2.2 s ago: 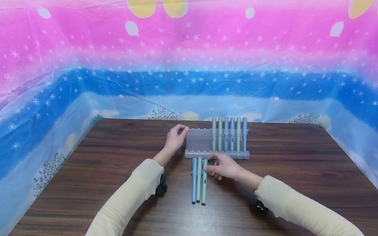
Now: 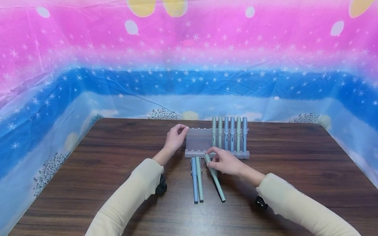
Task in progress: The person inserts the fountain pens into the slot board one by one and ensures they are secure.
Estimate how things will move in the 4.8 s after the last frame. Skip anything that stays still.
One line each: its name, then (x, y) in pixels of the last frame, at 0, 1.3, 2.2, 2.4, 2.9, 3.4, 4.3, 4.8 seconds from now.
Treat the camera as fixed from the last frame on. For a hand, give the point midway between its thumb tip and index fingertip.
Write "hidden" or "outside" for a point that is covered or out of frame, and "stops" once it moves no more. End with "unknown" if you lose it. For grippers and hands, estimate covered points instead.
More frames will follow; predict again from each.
light green fountain pen: (216, 178) (213, 147) (213, 133) (211, 131) (210, 134) stops
right hand: (202, 157) (206, 129) (207, 117) (207, 116) (206, 120) (204, 122) stops

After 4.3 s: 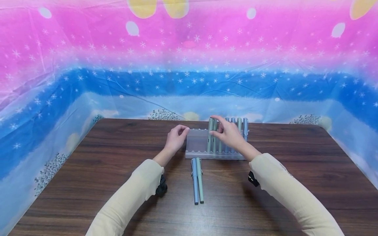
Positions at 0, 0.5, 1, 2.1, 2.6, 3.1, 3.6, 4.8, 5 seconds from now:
light green fountain pen: (200, 180) (200, 180) (200, 180) (200, 180) (200, 180) (200, 180) (200, 180) (208, 181) (210, 182)
right hand: (205, 124) (204, 123) (204, 123) (205, 132) (203, 147) (202, 158) (197, 163) stops

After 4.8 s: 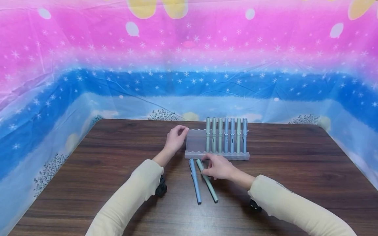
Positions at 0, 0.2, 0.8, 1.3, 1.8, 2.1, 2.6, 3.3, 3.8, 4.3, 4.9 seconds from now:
light green fountain pen: (207, 181) (209, 181) (213, 180) (217, 177) (211, 181) (212, 181) (218, 183) (218, 183) (213, 176) (211, 159) (209, 144)
right hand: (198, 163) (199, 164) (198, 164) (199, 164) (200, 163) (201, 163) (202, 163) (202, 163) (198, 155) (199, 139) (200, 126)

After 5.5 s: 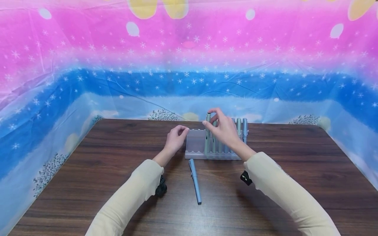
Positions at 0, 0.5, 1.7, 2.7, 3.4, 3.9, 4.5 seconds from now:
right hand: (201, 118) (200, 119) (196, 125) (197, 123) (197, 123) (198, 121) (202, 137)

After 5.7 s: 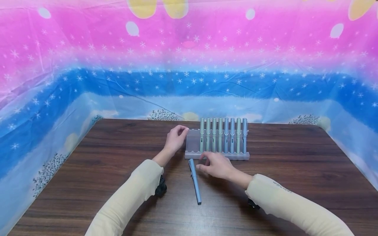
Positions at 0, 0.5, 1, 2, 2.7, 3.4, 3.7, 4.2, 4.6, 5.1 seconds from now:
light blue fountain pen: (196, 182) (195, 182) (205, 183) (204, 174) (204, 149) (204, 135) (203, 129) (199, 133) (198, 136) (197, 136)
right hand: (194, 161) (188, 162) (192, 163) (191, 153) (196, 131) (198, 118) (198, 114) (196, 119) (193, 124) (192, 124)

